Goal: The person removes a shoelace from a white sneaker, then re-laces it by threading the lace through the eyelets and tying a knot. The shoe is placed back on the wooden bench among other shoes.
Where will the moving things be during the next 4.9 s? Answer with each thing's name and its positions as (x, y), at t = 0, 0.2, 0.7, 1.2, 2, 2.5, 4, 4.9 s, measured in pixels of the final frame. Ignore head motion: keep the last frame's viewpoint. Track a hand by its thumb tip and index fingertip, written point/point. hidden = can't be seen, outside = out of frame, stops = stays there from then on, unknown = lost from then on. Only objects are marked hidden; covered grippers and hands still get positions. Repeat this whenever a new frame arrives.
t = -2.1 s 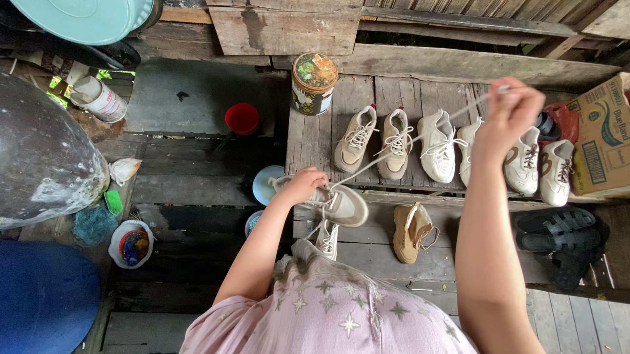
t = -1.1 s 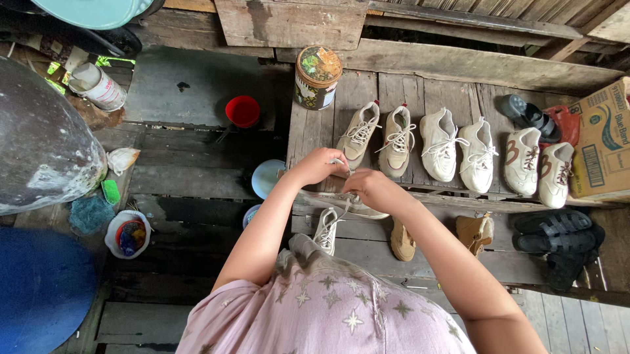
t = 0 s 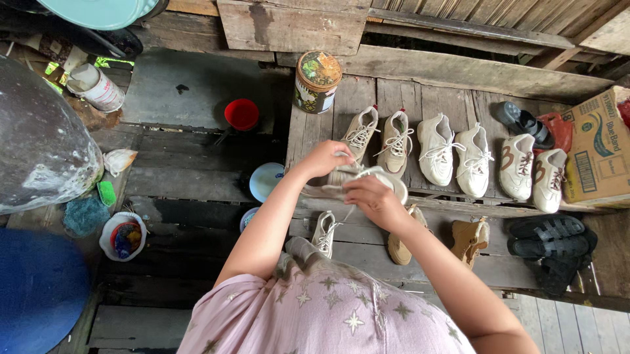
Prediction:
white and grey sneaker: (354, 181) (347, 170) (340, 163) (341, 158) (335, 158) (321, 167) (352, 168) (349, 168)
white shoelace: (354, 177) (354, 175) (384, 161) (346, 164) (349, 179) (375, 147) (352, 160) (350, 163)
left hand: (353, 161)/(352, 160) (340, 149)/(339, 147) (325, 145)/(324, 144) (326, 137)/(322, 138) (323, 140)/(319, 140) (311, 150)/(307, 150) (345, 153)/(340, 154) (345, 153)/(340, 153)
right hand: (353, 202)/(350, 197) (381, 179)/(381, 180) (557, 132)/(545, 141) (368, 193)/(369, 190) (368, 170)/(363, 168) (442, 153)/(429, 129) (353, 164)/(356, 164) (352, 166)/(353, 161)

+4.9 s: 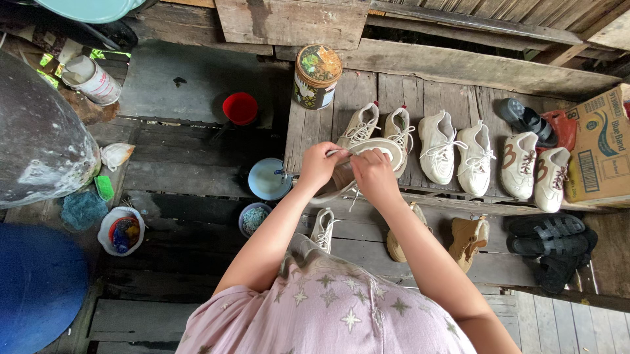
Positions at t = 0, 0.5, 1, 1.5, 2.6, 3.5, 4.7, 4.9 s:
white and grey sneaker: (349, 167) (346, 180) (351, 180) (317, 191) (337, 185) (343, 188) (347, 165) (345, 164)
white shoelace: (351, 162) (360, 184) (355, 165) (387, 147) (347, 173) (351, 187) (349, 170) (347, 172)
left hand: (346, 152)/(341, 152) (349, 162)/(347, 159) (341, 165)/(341, 163) (316, 175)/(316, 173) (342, 169)/(338, 164) (341, 175)/(341, 167) (350, 159)/(346, 150) (343, 154)/(344, 147)
right hand: (353, 166)/(354, 161) (351, 169)/(348, 152) (393, 135)/(396, 127) (501, 94)/(519, 88) (341, 194)/(337, 190) (357, 179)/(352, 179) (353, 167)/(356, 153) (358, 169)/(356, 154)

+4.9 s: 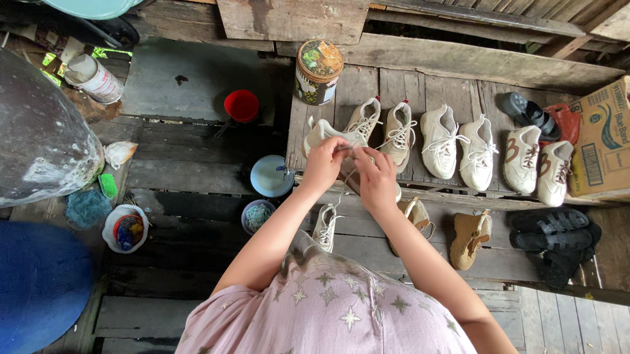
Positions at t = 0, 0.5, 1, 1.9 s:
white and grey sneaker: (348, 160) (330, 151) (345, 157) (356, 161)
white shoelace: (349, 169) (374, 155) (350, 162) (354, 166)
left hand: (345, 151)/(346, 143) (322, 143)/(322, 138) (336, 150)/(336, 145) (339, 161)/(334, 157)
right hand: (360, 165)/(358, 151) (498, 163)/(476, 160) (377, 160)/(386, 151) (379, 152)/(372, 159)

